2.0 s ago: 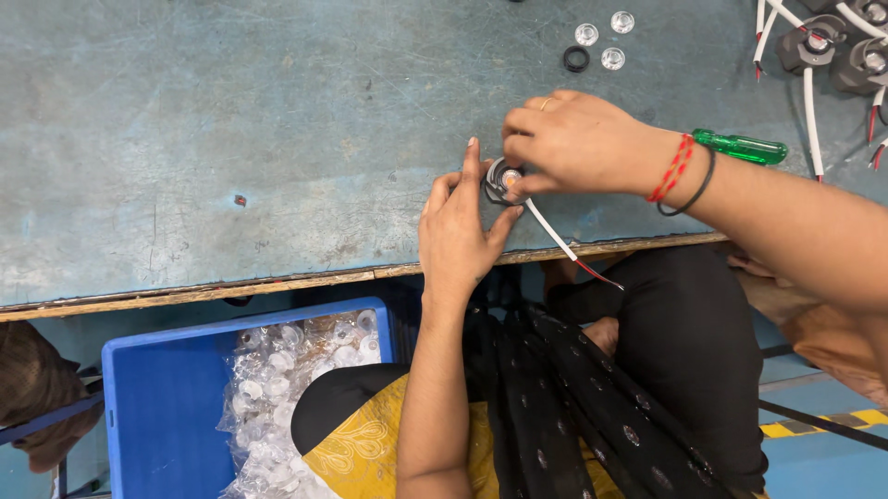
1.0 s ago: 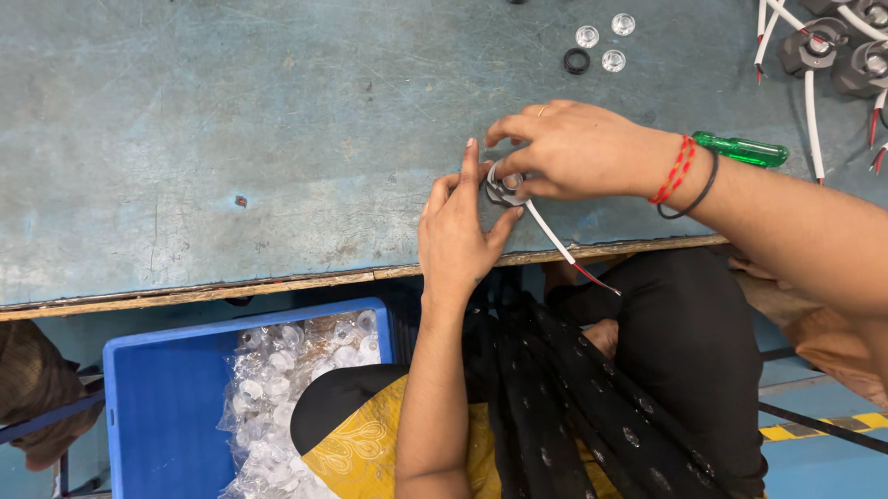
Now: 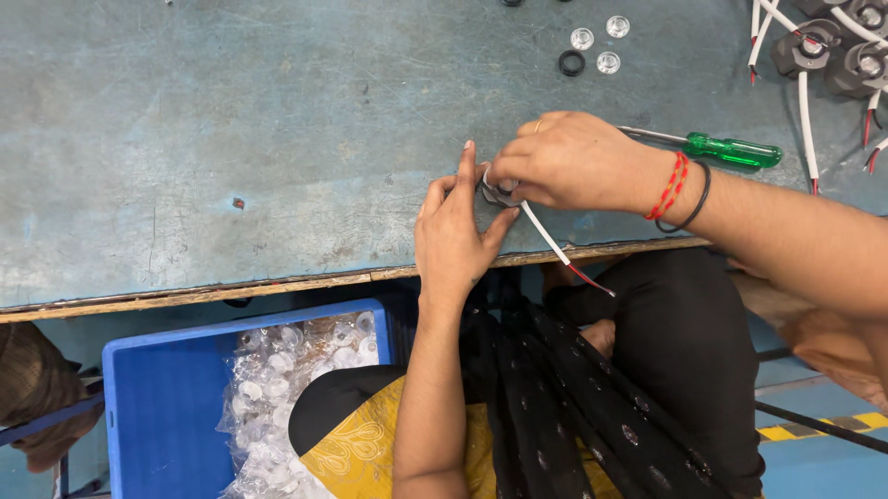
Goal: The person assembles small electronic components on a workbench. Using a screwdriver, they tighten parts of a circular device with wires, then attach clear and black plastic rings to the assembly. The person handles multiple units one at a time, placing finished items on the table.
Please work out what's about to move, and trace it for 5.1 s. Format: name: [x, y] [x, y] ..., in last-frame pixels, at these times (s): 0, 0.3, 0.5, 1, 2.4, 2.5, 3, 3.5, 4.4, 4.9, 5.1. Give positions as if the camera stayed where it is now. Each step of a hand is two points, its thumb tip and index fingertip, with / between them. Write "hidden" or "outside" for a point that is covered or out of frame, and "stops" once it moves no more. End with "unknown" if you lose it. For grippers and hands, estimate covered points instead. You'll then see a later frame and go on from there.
left hand: [517, 214]/[468, 141] [516, 215]/[467, 142] [516, 216]/[467, 143] [505, 220]/[450, 164] [478, 360]/[420, 356] [474, 337]/[430, 333] [435, 314]/[410, 316] [429, 281]/[418, 287] [402, 317]/[397, 313] [645, 238]/[673, 246] [630, 264]/[611, 274]
right hand: [516, 204]/[500, 181] [514, 190]/[508, 178] [516, 185]/[515, 177] [609, 160]/[617, 155] [652, 373]/[660, 348] [645, 411]/[642, 388] [731, 178]/[714, 174] [488, 155]/[492, 150] [623, 236]/[625, 229] [589, 56]/[584, 49] [587, 35]/[586, 34]

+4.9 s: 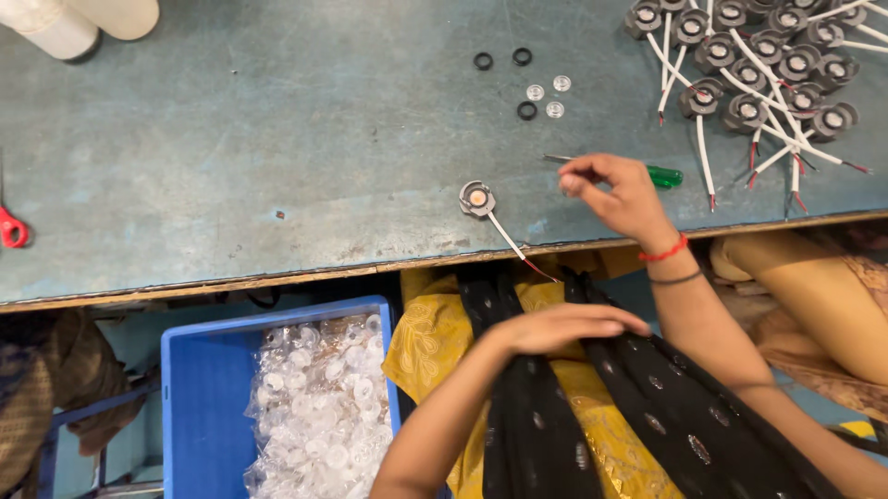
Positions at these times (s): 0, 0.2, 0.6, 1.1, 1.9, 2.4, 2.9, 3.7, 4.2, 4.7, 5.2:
grey round LED housing with white cable: [477, 200] [477, 200] [477, 200] [481, 207] [482, 211] [472, 212] [416, 214] [420, 206] [458, 196] [472, 177] [455, 196]
green-handled flat screwdriver: [652, 175] [652, 175] [652, 175] [652, 175] [652, 175] [594, 200] [527, 218] [507, 221] [530, 231] [557, 198] [537, 228]
left hand: [615, 330]/[641, 332] [614, 334]/[601, 338] [463, 388]/[443, 395] [486, 240]/[449, 192] [494, 236]/[469, 196] [483, 235]/[457, 205] [387, 213]/[403, 189] [396, 189]/[422, 192] [437, 178]/[462, 181] [453, 156]/[475, 168] [432, 176]/[458, 181]
right hand: [570, 181]/[567, 173] [570, 159]/[569, 155] [581, 185]/[588, 180] [488, 216]/[484, 201] [488, 226]/[485, 208] [590, 215]/[587, 202] [521, 209]/[500, 210] [494, 255]/[486, 223] [532, 249]/[528, 229] [556, 210]/[549, 205] [530, 246]/[523, 233]

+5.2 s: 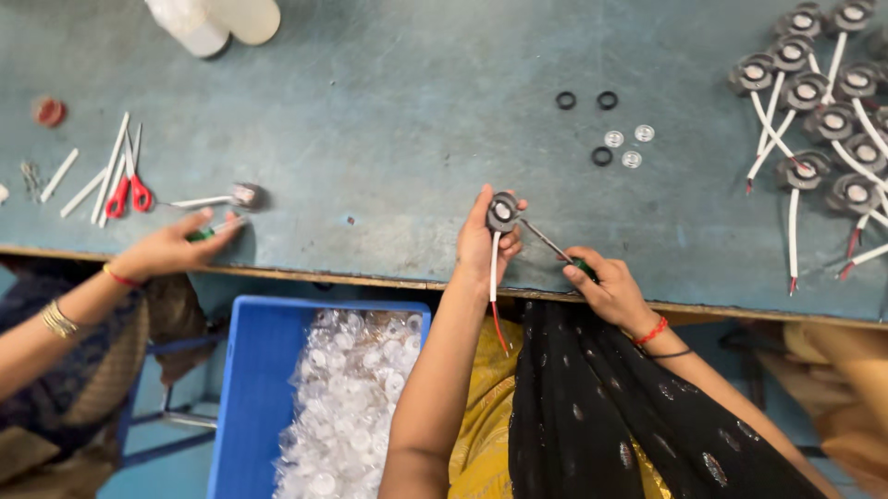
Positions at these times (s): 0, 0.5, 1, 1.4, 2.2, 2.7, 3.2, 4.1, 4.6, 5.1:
grey round LED housing with white cable: [501, 212] [493, 214] [488, 194] [489, 202] [514, 210] [487, 216] [472, 224] [503, 207] [511, 213] [502, 217]
green-handled flat screwdriver: [569, 259] [544, 259] [517, 241] [516, 245] [530, 246] [549, 242] [520, 265] [528, 246] [532, 249] [524, 249]
left hand: [484, 189]/[508, 196] [477, 187]/[496, 191] [479, 173]/[486, 171] [490, 183]/[494, 181] [530, 201]/[524, 196] [463, 192]/[490, 192] [447, 201]/[471, 199] [505, 200]/[508, 187] [517, 201]/[515, 190] [506, 202]/[506, 192]
right hand: [568, 270]/[564, 256] [543, 272]/[539, 252] [516, 244]/[513, 250] [515, 250]/[510, 253] [530, 253]/[522, 250] [549, 246]/[537, 246] [520, 271]/[518, 267] [529, 252]/[522, 251] [528, 254]/[519, 251] [520, 253]/[512, 250]

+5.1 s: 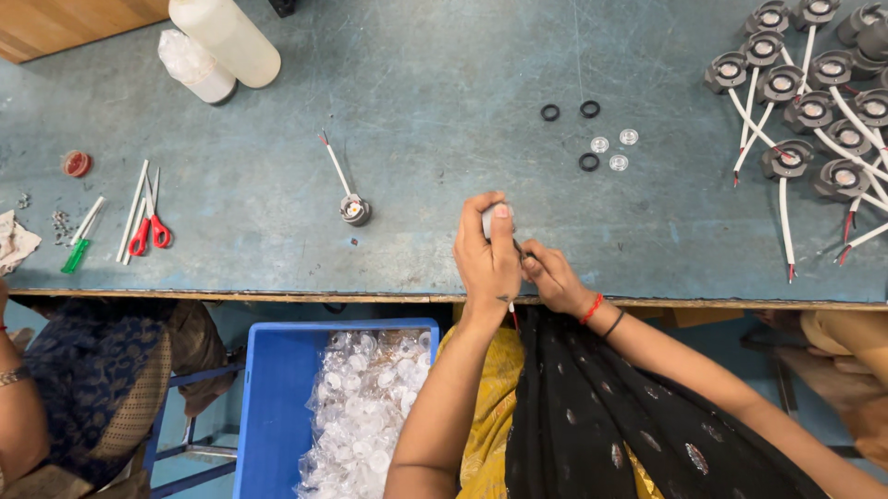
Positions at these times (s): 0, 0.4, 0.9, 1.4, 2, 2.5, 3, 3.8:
grey round LED housing with white cable: [498, 223] [485, 223] [458, 247] [478, 244] [465, 247] [485, 252] [485, 252] [493, 262]
green-handled flat screwdriver: [524, 254] [519, 252] [580, 230] [534, 281] [537, 282] [550, 272] [556, 267] [539, 255]
left hand: [501, 209]/[500, 200] [464, 202]/[478, 195] [420, 233]/[459, 221] [445, 237]/[471, 219] [423, 241]/[456, 219] [447, 243]/[477, 226] [454, 245]/[476, 226] [465, 257]/[482, 238]
right hand: [522, 258]/[515, 257] [520, 257]/[513, 257] [553, 237]/[559, 234] [510, 308]/[507, 291] [517, 312]/[515, 292] [520, 300]/[523, 283] [519, 294]/[530, 283] [516, 283]/[521, 270]

